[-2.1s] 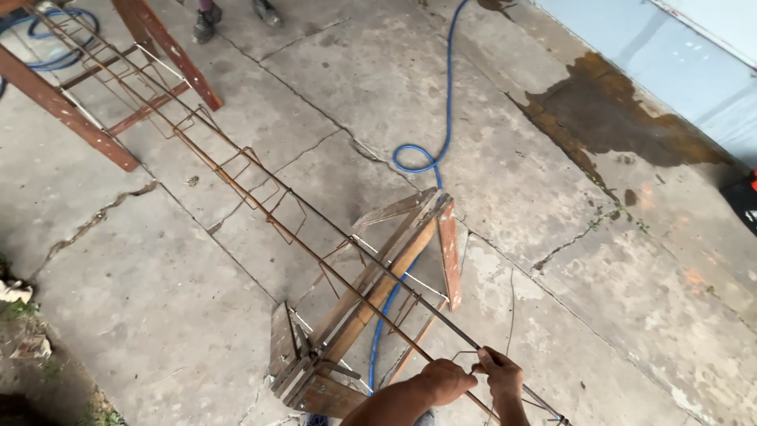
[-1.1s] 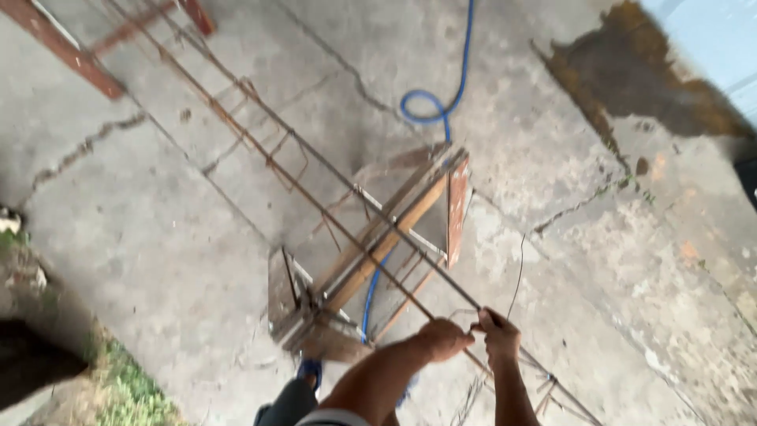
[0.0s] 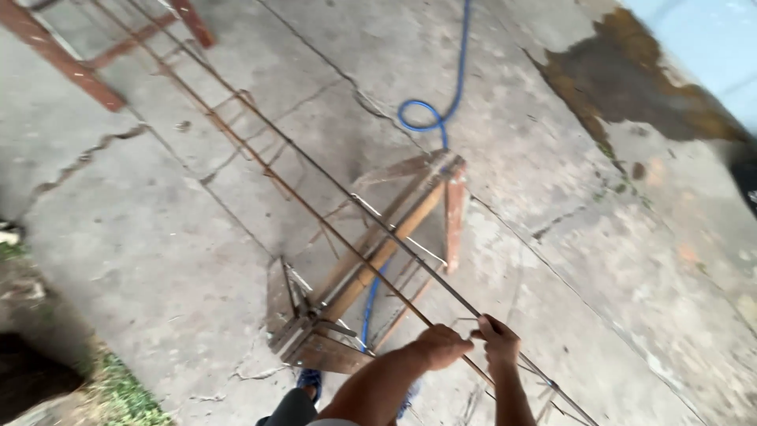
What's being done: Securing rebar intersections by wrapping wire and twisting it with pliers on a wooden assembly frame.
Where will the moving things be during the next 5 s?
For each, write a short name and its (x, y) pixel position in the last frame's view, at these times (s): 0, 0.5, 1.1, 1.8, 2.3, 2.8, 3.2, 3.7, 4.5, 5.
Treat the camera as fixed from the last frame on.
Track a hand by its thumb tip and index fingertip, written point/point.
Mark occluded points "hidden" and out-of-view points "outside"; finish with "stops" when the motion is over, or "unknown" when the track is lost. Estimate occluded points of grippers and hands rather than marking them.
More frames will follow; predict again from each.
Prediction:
thin tie wire: (503, 337) (513, 325) (509, 334) (513, 333) (463, 412) (432, 396) (401, 401) (437, 361) (452, 354) (458, 350)
left hand: (472, 345)/(457, 359) (463, 354)/(483, 340) (464, 346)/(488, 320) (465, 354)/(478, 304) (461, 356)/(471, 322) (459, 355)/(466, 320) (460, 352)/(472, 321) (458, 350)/(467, 322) (460, 356)/(465, 330) (459, 353)/(475, 322)
right hand: (481, 317)/(480, 317) (485, 318)/(488, 317) (488, 317)/(492, 316) (500, 331)/(511, 320) outside/(444, 419) (432, 415)/(434, 402) (422, 402)/(436, 397) (454, 353)/(454, 344) (452, 352)/(450, 346) (458, 349)/(450, 351)

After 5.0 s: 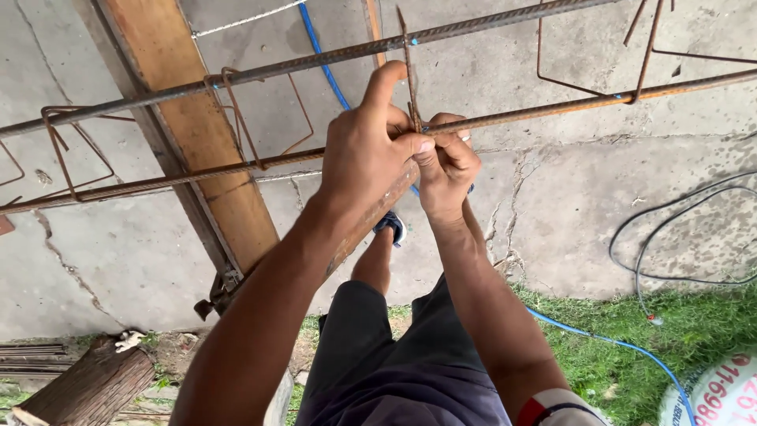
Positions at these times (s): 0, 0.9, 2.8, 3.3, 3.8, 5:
thin tie wire: (423, 137) (426, 156) hidden hidden hidden (436, 159)
left hand: (427, 142)/(406, 71) (434, 140)/(430, 106) (431, 157)/(425, 147) (472, 142)/(477, 134) (479, 127)/(453, 110) (440, 155)/(426, 96)
right hand: (418, 141)/(417, 148) (425, 137)/(424, 140) (465, 163)/(466, 160) unknown

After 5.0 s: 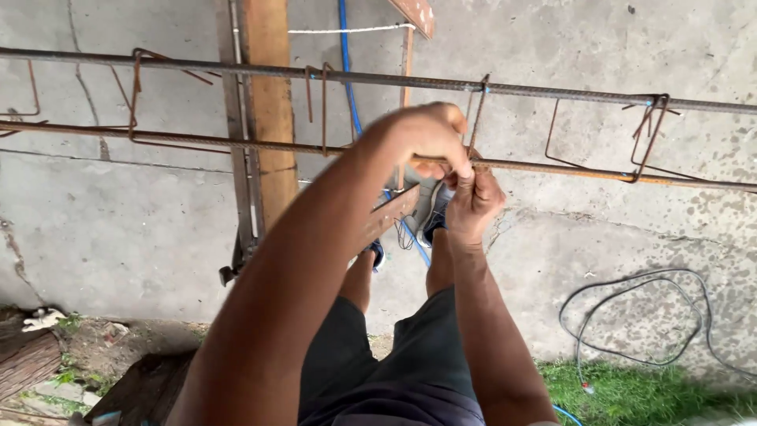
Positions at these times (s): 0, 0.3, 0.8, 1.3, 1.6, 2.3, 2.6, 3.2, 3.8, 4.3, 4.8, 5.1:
thin tie wire: (455, 180) (461, 170) (464, 169) (467, 157) (474, 158) (463, 166) (466, 165) (465, 163) (463, 186) (480, 183) (476, 181) (472, 186)
left hand: (468, 173)/(460, 127) (451, 144)/(447, 109) (461, 136)/(479, 119) (460, 140)/(470, 119) (472, 170)/(479, 166) (471, 159)/(478, 148) (476, 163)/(482, 150) (456, 157)/(465, 125) (468, 164)/(464, 162) (482, 169)/(482, 164) (471, 174)/(486, 161) (474, 173)/(487, 163)
right hand: (472, 167)/(463, 168) (468, 168)/(466, 157) (469, 168)/(462, 159) (468, 161)/(457, 174) (462, 158)/(459, 146) (466, 157)/(455, 162) (468, 159)/(457, 171) (468, 159)/(469, 172) (459, 184)/(467, 173) (479, 173)/(483, 186) (470, 170)/(474, 189) (462, 179)/(473, 183)

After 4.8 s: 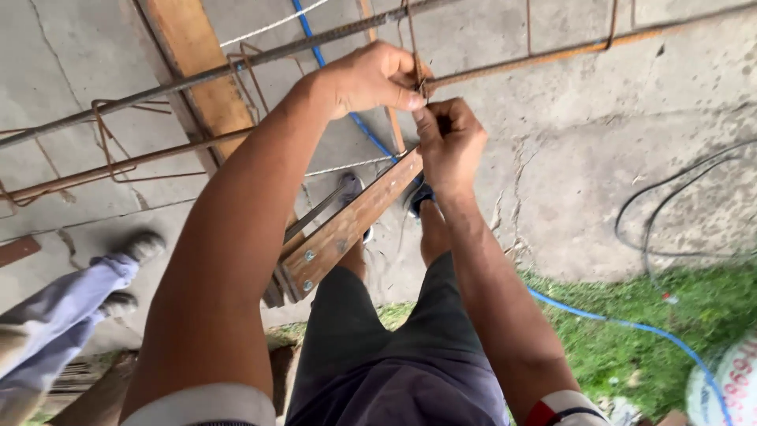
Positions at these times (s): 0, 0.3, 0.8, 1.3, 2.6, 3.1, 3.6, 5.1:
thin tie wire: (423, 112) (425, 119) (437, 137) (411, 208) (430, 175) (430, 175) (430, 175) (437, 146)
long-handled steel pliers: hidden hidden hidden hidden (561, 205) (530, 197) outside (483, 130)
left hand: (422, 108)/(434, 89) (427, 106)/(438, 91) (446, 107)/(451, 93) (410, 138)/(409, 134) (445, 103)/(455, 91) stops
right hand: (417, 104)/(430, 122) (417, 116)/(430, 116) (445, 125)/(441, 110) (429, 125)/(432, 132) (588, 203)/(606, 192) (571, 206)/(536, 190) outside (443, 122)/(442, 121)

